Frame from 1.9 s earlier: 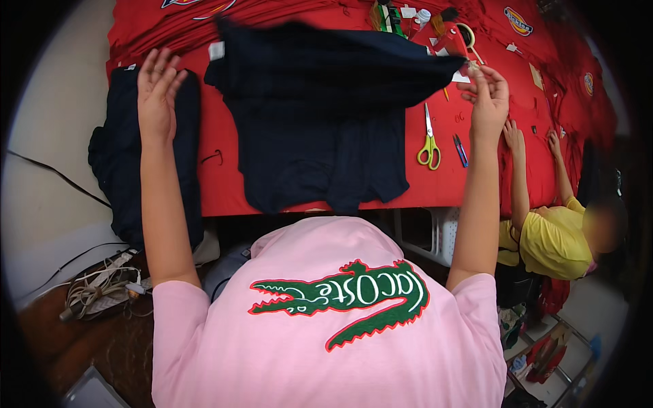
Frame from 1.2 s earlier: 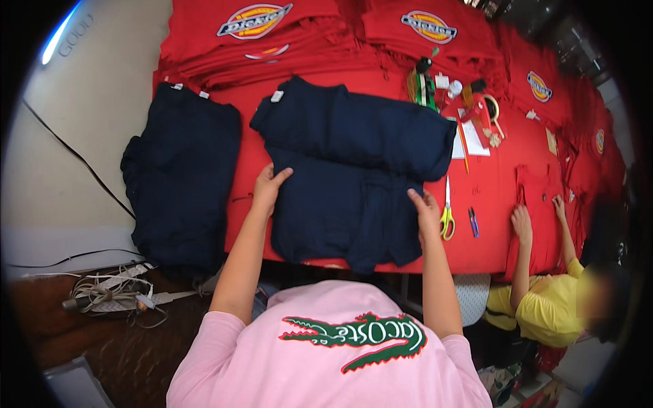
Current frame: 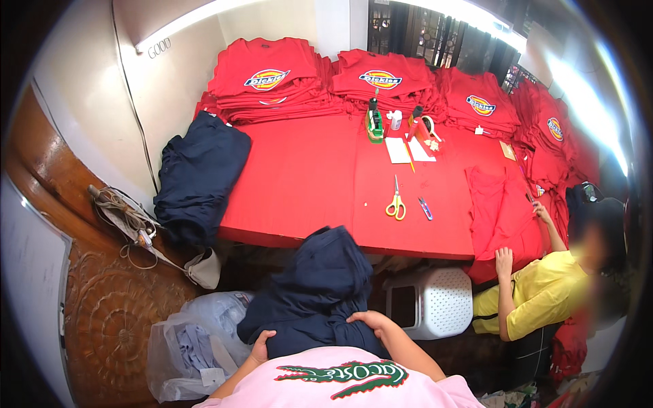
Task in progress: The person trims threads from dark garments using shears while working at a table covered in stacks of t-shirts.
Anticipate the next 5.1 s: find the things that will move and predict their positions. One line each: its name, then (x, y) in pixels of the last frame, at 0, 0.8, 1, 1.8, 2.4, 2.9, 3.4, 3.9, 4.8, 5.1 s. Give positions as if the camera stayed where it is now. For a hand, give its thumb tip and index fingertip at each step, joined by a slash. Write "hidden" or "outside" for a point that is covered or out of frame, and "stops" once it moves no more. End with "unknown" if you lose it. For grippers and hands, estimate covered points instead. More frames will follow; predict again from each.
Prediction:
stack of navy sleeveless shirts: (311, 296) (334, 323) (332, 327) (356, 301) (302, 324) (333, 307) (306, 185) (314, 190) (321, 189) (321, 189)
left hand: (273, 332)/(287, 332) (339, 315)/(334, 306) (359, 332)/(354, 314) (295, 326)/(297, 315) (304, 287)/(316, 291) (282, 262)/(295, 264) (256, 149)/(265, 153) (271, 130)/(273, 130) (286, 126)/(283, 127) (289, 127)/(285, 127)
right hand: (348, 320)/(346, 321) (381, 337)/(411, 297) (366, 327)/(363, 267) (358, 332)/(357, 321) (378, 400)/(349, 374) (401, 345)/(389, 289) (361, 147)/(362, 159) (370, 137)/(367, 133) (371, 122)/(373, 122) (365, 139)/(364, 140)

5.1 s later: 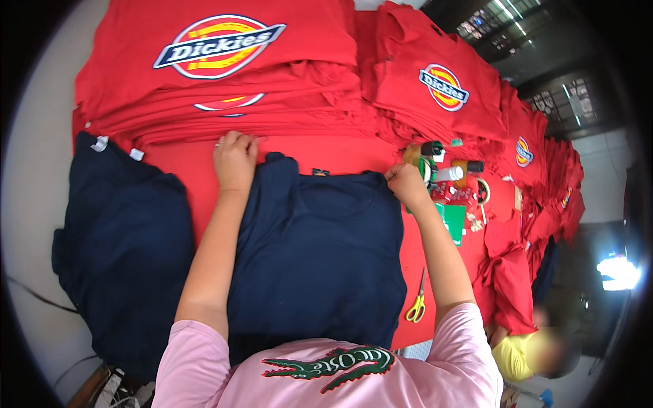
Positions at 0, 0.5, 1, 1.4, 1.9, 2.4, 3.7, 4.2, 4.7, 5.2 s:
stack of navy sleeveless shirts: (316, 255) (316, 255) (316, 255) (316, 255) (316, 255) (316, 255) (316, 255) (316, 255) (302, 276) (304, 270)
left hand: (256, 140)/(250, 139) (251, 141)/(248, 141) (253, 139)/(248, 140) (251, 139)/(246, 141) (251, 137)/(246, 138) (224, 389)/(219, 387) (301, 227)/(286, 194) (233, 307)/(203, 289) (212, 333)/(203, 328) (250, 324)/(233, 303)
right hand: (389, 181)/(386, 179) (398, 153)/(398, 149) (386, 169)/(389, 169) (398, 143)/(401, 141) (386, 167)/(387, 163) (400, 374)/(398, 374) (416, 264)/(425, 245) (406, 341)/(406, 343) (389, 329)/(401, 336) (375, 317)/(378, 303)

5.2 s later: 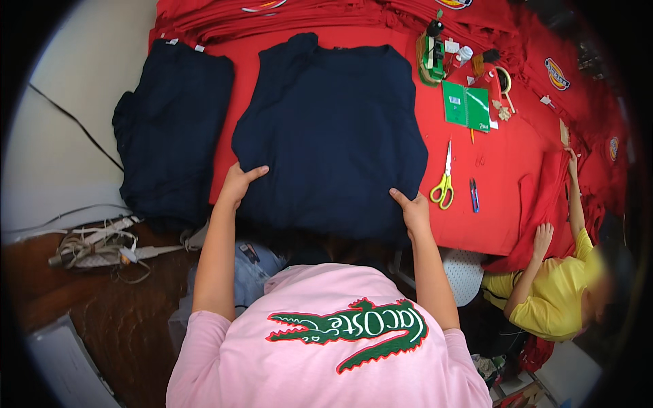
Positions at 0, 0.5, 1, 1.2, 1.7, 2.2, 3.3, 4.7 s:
stack of navy sleeveless shirts: (330, 138) (341, 140) (341, 128) stops
yellow-handled shears: (445, 182) (445, 182) (445, 182) (445, 182) (445, 190) (466, 200) (412, 202) (406, 197)
left hand: (266, 169)/(258, 158) (288, 57)/(275, 52) (285, 180)/(282, 153) (297, 188)/(297, 173) (339, 185)/(339, 182) (317, 145)/(310, 133) (378, 184)/(361, 146) (384, 191)/(361, 147)
right hand: (394, 188)/(402, 182) (427, 94)/(437, 97) (386, 239)/(387, 221) (437, 222)/(441, 218) (446, 204)/(454, 205) (457, 210)/(448, 202) (410, 222)/(423, 208) (405, 218)/(418, 204)

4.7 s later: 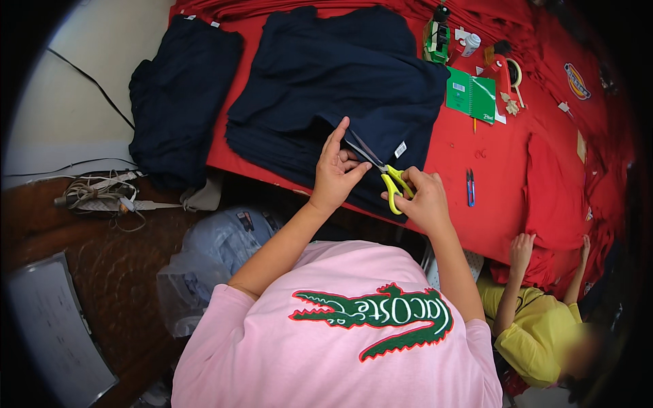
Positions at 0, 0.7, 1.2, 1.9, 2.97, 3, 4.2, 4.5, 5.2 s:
yellow-handled shears: (387, 172) (383, 170) (380, 171) (370, 163) (357, 153) (357, 154) (337, 144) (326, 139) (317, 133)
left hand: (367, 165)/(345, 118) (357, 159)/(341, 118) (351, 150)/(330, 116) (344, 151)/(325, 116) (333, 140)/(316, 105) (332, 138)/(316, 104) (313, 135)/(294, 104) (308, 130)/(287, 99) (299, 129)/(276, 99)
right hand: (388, 197)/(404, 185) (384, 196)/(400, 184) (383, 196)/(398, 187) (374, 187)/(390, 175) (365, 180)/(378, 173) (365, 181)/(378, 175) (351, 167)/(364, 160) (341, 164)/(354, 153) (332, 155)/(344, 144)

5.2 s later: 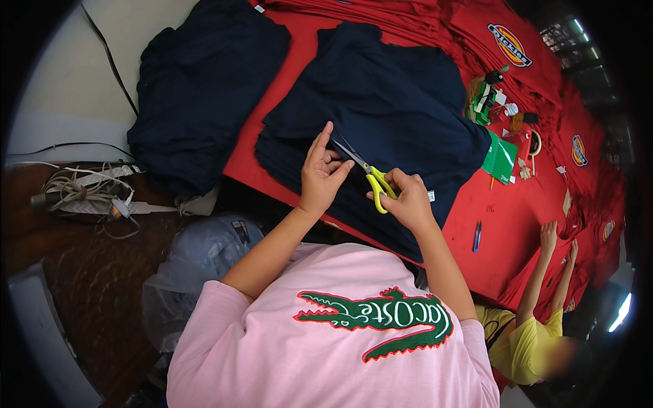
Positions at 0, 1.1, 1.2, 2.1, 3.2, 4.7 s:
yellow-handled shears: (370, 172) (360, 167) (357, 167) (349, 160) (335, 153) (409, 138)
left hand: (349, 162)/(331, 123) (330, 150)/(309, 118) (328, 150)/(307, 118) (325, 151)/(305, 119) (312, 142)/(284, 107) (292, 133)/(283, 117)
right hand: (375, 195)/(388, 186) (369, 189)/(377, 182) (363, 189)/(375, 181) (354, 184)/(369, 175) (340, 176)/(357, 166) (396, 158)/(404, 159)

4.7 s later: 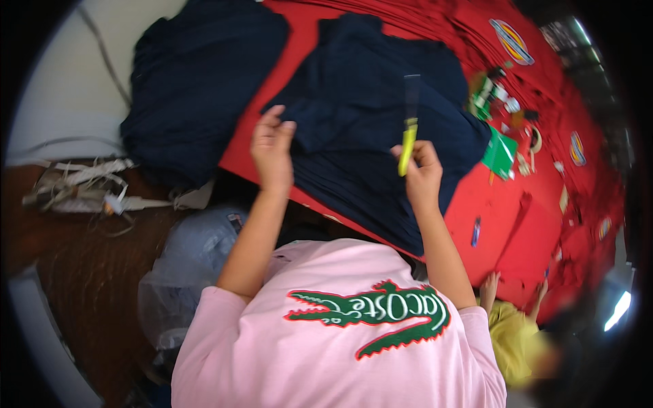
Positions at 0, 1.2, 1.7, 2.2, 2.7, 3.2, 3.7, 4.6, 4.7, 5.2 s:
yellow-handled shears: (410, 131) (500, 189) (420, 201) (451, 210) (429, 208) (436, 212) (435, 210) (426, 207) (424, 208) (420, 205)
left hand: (290, 124)/(280, 108) (269, 44)/(264, 34) (376, 196)/(379, 191) (382, 178)/(382, 175) (397, 179)/(394, 162) (430, 197)/(428, 162) (428, 200)/(423, 157) (417, 196)/(410, 156) (415, 196)/(407, 155) (410, 200)/(394, 152)
right hand: (397, 151)/(404, 151) (488, 188)/(491, 187) (415, 218)/(421, 209) (445, 227)/(447, 225) (432, 231)/(436, 228) (435, 235)/(447, 233) (435, 234)/(447, 233) (427, 231)/(437, 229) (426, 233)/(434, 228) (422, 227)/(432, 226)

